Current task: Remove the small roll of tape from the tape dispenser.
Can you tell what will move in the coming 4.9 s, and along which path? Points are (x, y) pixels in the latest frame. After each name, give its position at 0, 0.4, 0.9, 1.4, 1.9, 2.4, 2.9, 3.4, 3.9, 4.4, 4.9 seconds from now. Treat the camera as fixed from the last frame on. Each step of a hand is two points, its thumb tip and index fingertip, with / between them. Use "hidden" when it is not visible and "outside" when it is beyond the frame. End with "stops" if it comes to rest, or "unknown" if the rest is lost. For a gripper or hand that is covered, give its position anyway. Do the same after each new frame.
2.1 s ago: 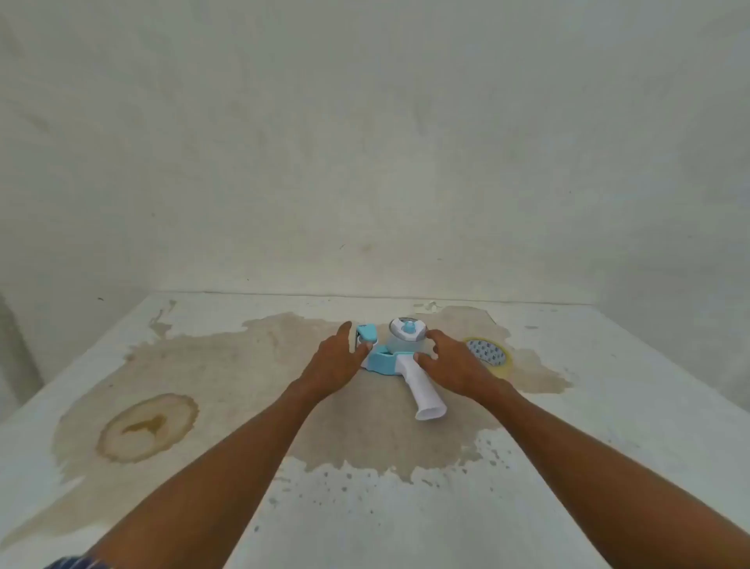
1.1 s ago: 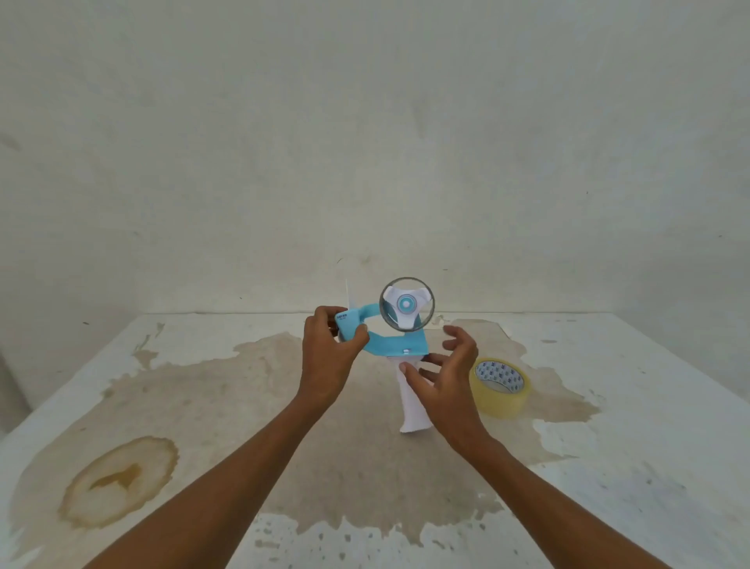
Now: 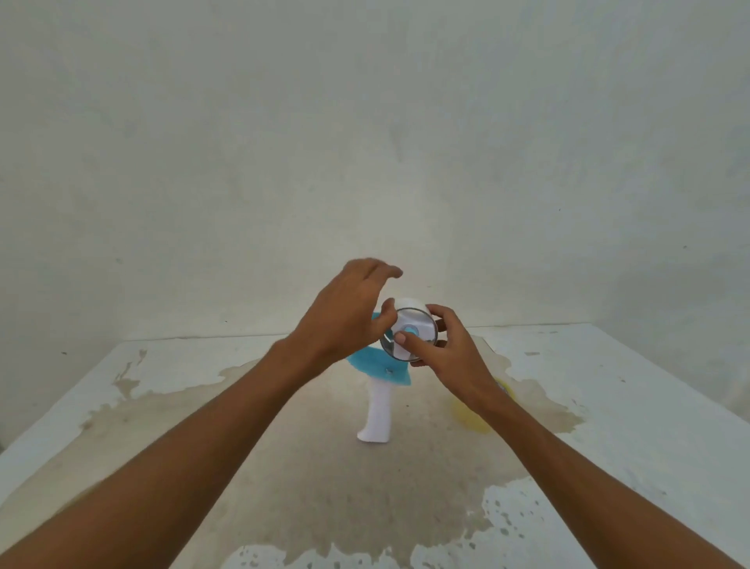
blue and white tape dispenser: (381, 368) (372, 369) (364, 370) (364, 367) (365, 370) (367, 369) (370, 374) (373, 372) (372, 375) (383, 401) (384, 421)
small thin whitish tape roll: (410, 330) (392, 329) (378, 327) (377, 324) (374, 325) (375, 325) (377, 328) (377, 326) (371, 330) (367, 360) (363, 377)
left hand: (395, 310)/(398, 268) (383, 325)/(384, 298) (371, 321)/(362, 313) (366, 320)/(354, 316) (361, 324)/(366, 315) (362, 324)/(359, 307) (368, 329)/(369, 309) (372, 327)/(366, 310) (366, 332)/(365, 313) (359, 363)/(356, 339) (357, 373)/(354, 359)
right hand: (400, 332)/(421, 309) (386, 331)/(401, 308) (390, 322)/(383, 315) (388, 323)/(389, 317) (386, 324)/(387, 315) (386, 325)/(393, 319) (390, 325)/(390, 304) (388, 322)/(392, 309) (383, 325)/(390, 317) (373, 350)/(381, 340) (369, 361)/(380, 361)

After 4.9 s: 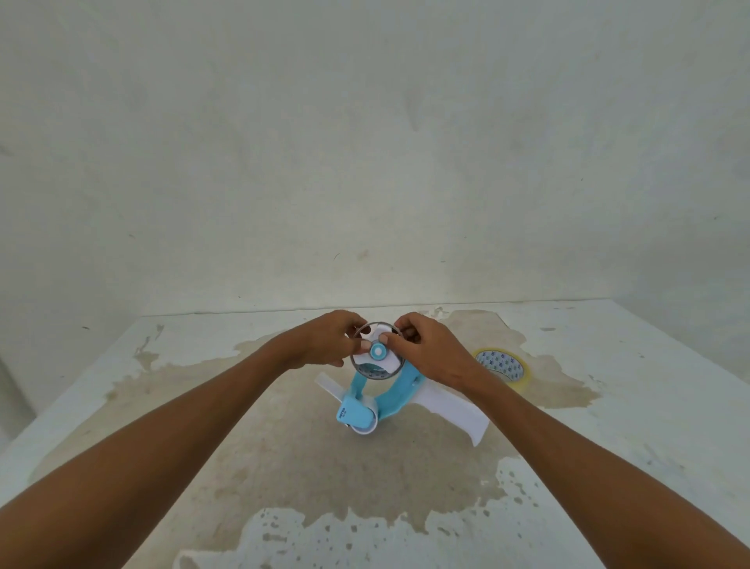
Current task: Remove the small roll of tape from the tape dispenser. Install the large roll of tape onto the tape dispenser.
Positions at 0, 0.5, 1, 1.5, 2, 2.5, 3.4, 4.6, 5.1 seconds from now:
blue and white tape dispenser: (398, 394) (400, 400) (401, 406) (403, 410) (406, 418) (406, 418) (403, 417) (398, 419) (400, 426)
small thin whitish tape roll: (377, 351) (377, 355) (382, 357) (389, 355) (385, 359) (390, 358) (397, 350) (542, 334) (552, 366)
left hand: (372, 346)/(368, 333) (374, 351)/(366, 353) (377, 353)/(370, 357) (386, 350)/(376, 358) (376, 366)/(379, 368) (382, 368)/(373, 364) (380, 356)/(381, 357) (408, 354)/(397, 347) (407, 349)/(404, 349)
right hand: (383, 335)/(394, 335) (382, 337)/(395, 348) (385, 338)/(403, 353) (392, 343)/(413, 356) (374, 392)/(384, 333) (377, 391)/(384, 348) (404, 363)/(401, 342) (525, 354)/(550, 333) (537, 371)/(561, 346)

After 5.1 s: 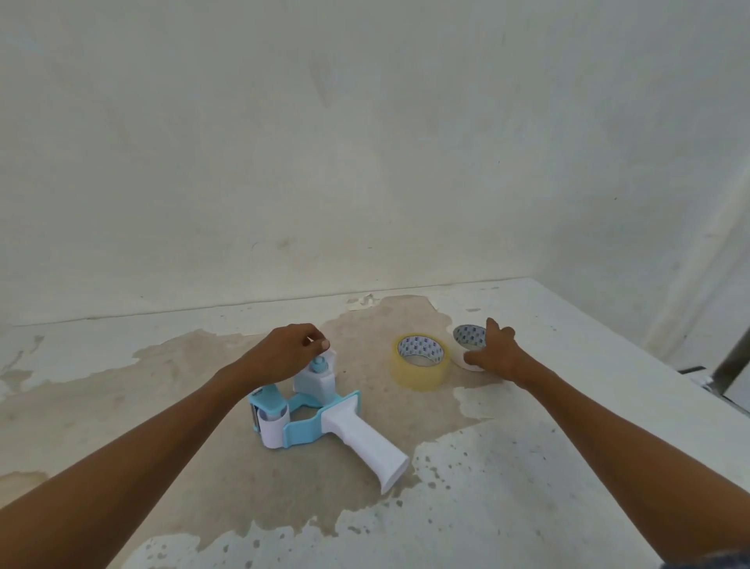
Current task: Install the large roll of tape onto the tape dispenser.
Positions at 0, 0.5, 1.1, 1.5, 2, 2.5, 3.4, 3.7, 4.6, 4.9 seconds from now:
small thin whitish tape roll: (470, 346) (451, 344) stops
large yellowish tape roll: (420, 359) (415, 356) (325, 337) (307, 350) (310, 356) (317, 357) (315, 361) (315, 361) (316, 366) (315, 368)
left hand: (324, 341)/(323, 341) (298, 359)/(305, 352) (289, 365)/(293, 359) (280, 326)/(295, 345) (292, 330)/(294, 348) (297, 326)/(299, 350) (303, 332)/(295, 348) (295, 326)/(292, 342) (299, 357)/(293, 352) (300, 357)/(295, 340)
right hand: (457, 352)/(481, 326) (396, 375)/(419, 323) (314, 371)/(330, 294) (289, 384)/(314, 297) (294, 389)/(322, 305) (306, 386)/(333, 312) (308, 393)/(321, 336) (309, 393)/(326, 334) (311, 400)/(327, 347) (308, 391)/(324, 342)

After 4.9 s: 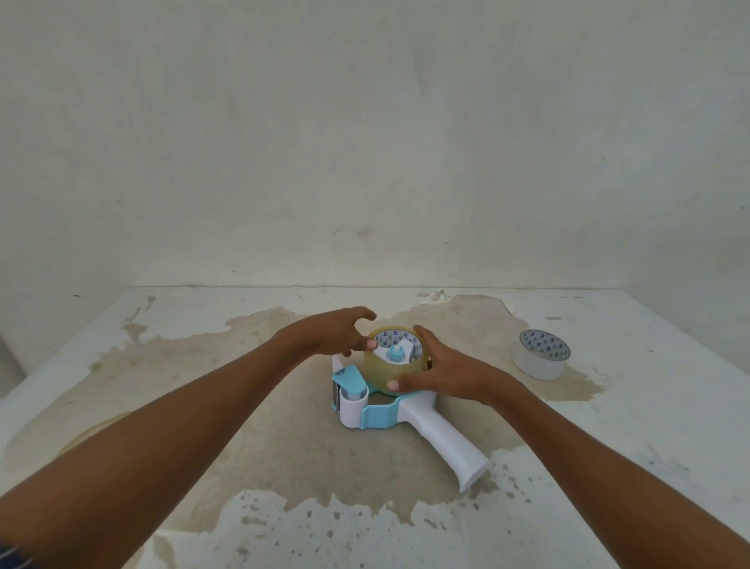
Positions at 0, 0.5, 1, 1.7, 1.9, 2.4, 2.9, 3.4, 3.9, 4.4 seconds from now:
blue and white tape dispenser: (397, 409) (397, 412) (397, 413) (399, 390) (409, 359) (406, 360) (403, 360) (402, 318) (407, 329) (417, 332)
large yellowish tape roll: (395, 358) (398, 359) (394, 366) (397, 337) (404, 311) (406, 322) (408, 327) (415, 277) (426, 288) (442, 290)
left hand: (380, 345)/(373, 328) (387, 363)/(387, 329) (386, 370)/(388, 339) (381, 358)/(378, 318) (387, 323)/(387, 285) (395, 326)/(373, 315) (395, 332)/(379, 333) (367, 250)/(382, 240) (395, 264)/(386, 287) (427, 260)/(404, 274)
right hand: (388, 379)/(402, 334) (397, 374)/(402, 348) (394, 384)/(403, 353) (411, 329)/(418, 315) (422, 308)/(431, 281) (417, 347)/(421, 307) (409, 349)/(414, 309) (433, 294)/(439, 263) (445, 309)/(448, 279) (448, 297)/(457, 257)

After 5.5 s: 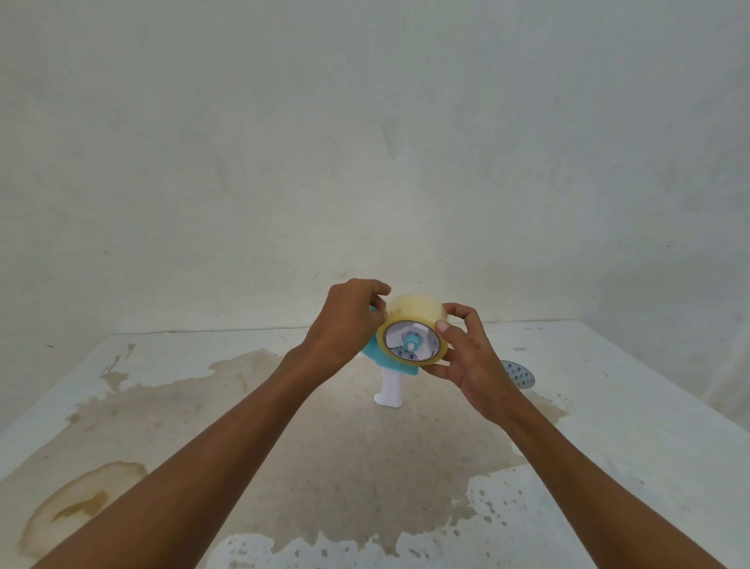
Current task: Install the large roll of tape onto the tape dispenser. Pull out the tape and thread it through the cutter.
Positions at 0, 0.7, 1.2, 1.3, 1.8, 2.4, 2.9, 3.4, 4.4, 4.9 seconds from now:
blue and white tape dispenser: (391, 365) (385, 363) (375, 361) (374, 362) (384, 357) stops
large yellowish tape roll: (414, 331) (405, 328) (381, 325) (374, 323) (383, 318) (391, 319) (389, 321) (390, 319) (394, 321) (390, 315)
left hand: (380, 312)/(388, 292) (390, 337)/(393, 301) (361, 314)/(388, 285) (349, 307)/(383, 284) (369, 312)/(382, 274) (395, 336)/(390, 280) (395, 338)/(390, 280) (396, 336)/(390, 280) (395, 325)/(392, 298) (383, 297)/(379, 300)
right hand: (439, 322)/(438, 311) (438, 331)/(431, 308) (410, 320)/(404, 311) (408, 318)/(397, 305) (401, 314)/(395, 299) (397, 314)/(393, 301) (399, 298)/(401, 300) (401, 305)/(403, 298) (401, 297)/(395, 302) (410, 301)/(398, 271)

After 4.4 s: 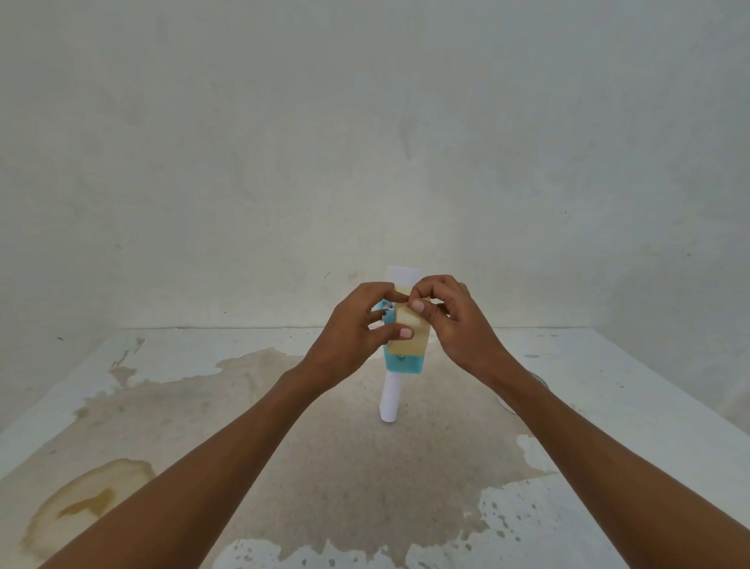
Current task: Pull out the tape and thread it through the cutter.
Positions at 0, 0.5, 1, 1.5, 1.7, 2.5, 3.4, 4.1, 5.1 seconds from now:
blue and white tape dispenser: (402, 364) (400, 361) (402, 361) (405, 361) (404, 361) (402, 361) (414, 358) (380, 407) (358, 427)
large yellowish tape roll: (409, 325) (405, 319) (405, 322) (411, 320) (411, 319) (409, 317) (429, 318) (381, 358) (367, 377)
left hand: (411, 330)/(408, 302) (399, 300)/(394, 303) (381, 292)/(387, 297) (391, 291)/(393, 294) (391, 288)/(392, 292) (404, 289)/(400, 292) (417, 280)/(412, 282) (393, 297)/(387, 298) (372, 372)/(368, 333)
right hand: (417, 301)/(411, 306) (426, 305)/(415, 274) (407, 323)/(405, 283) (411, 319)/(412, 288) (411, 318)/(413, 287) (424, 309)/(416, 282) (444, 314)/(444, 281) (379, 373)/(380, 325) (372, 339)/(369, 342)

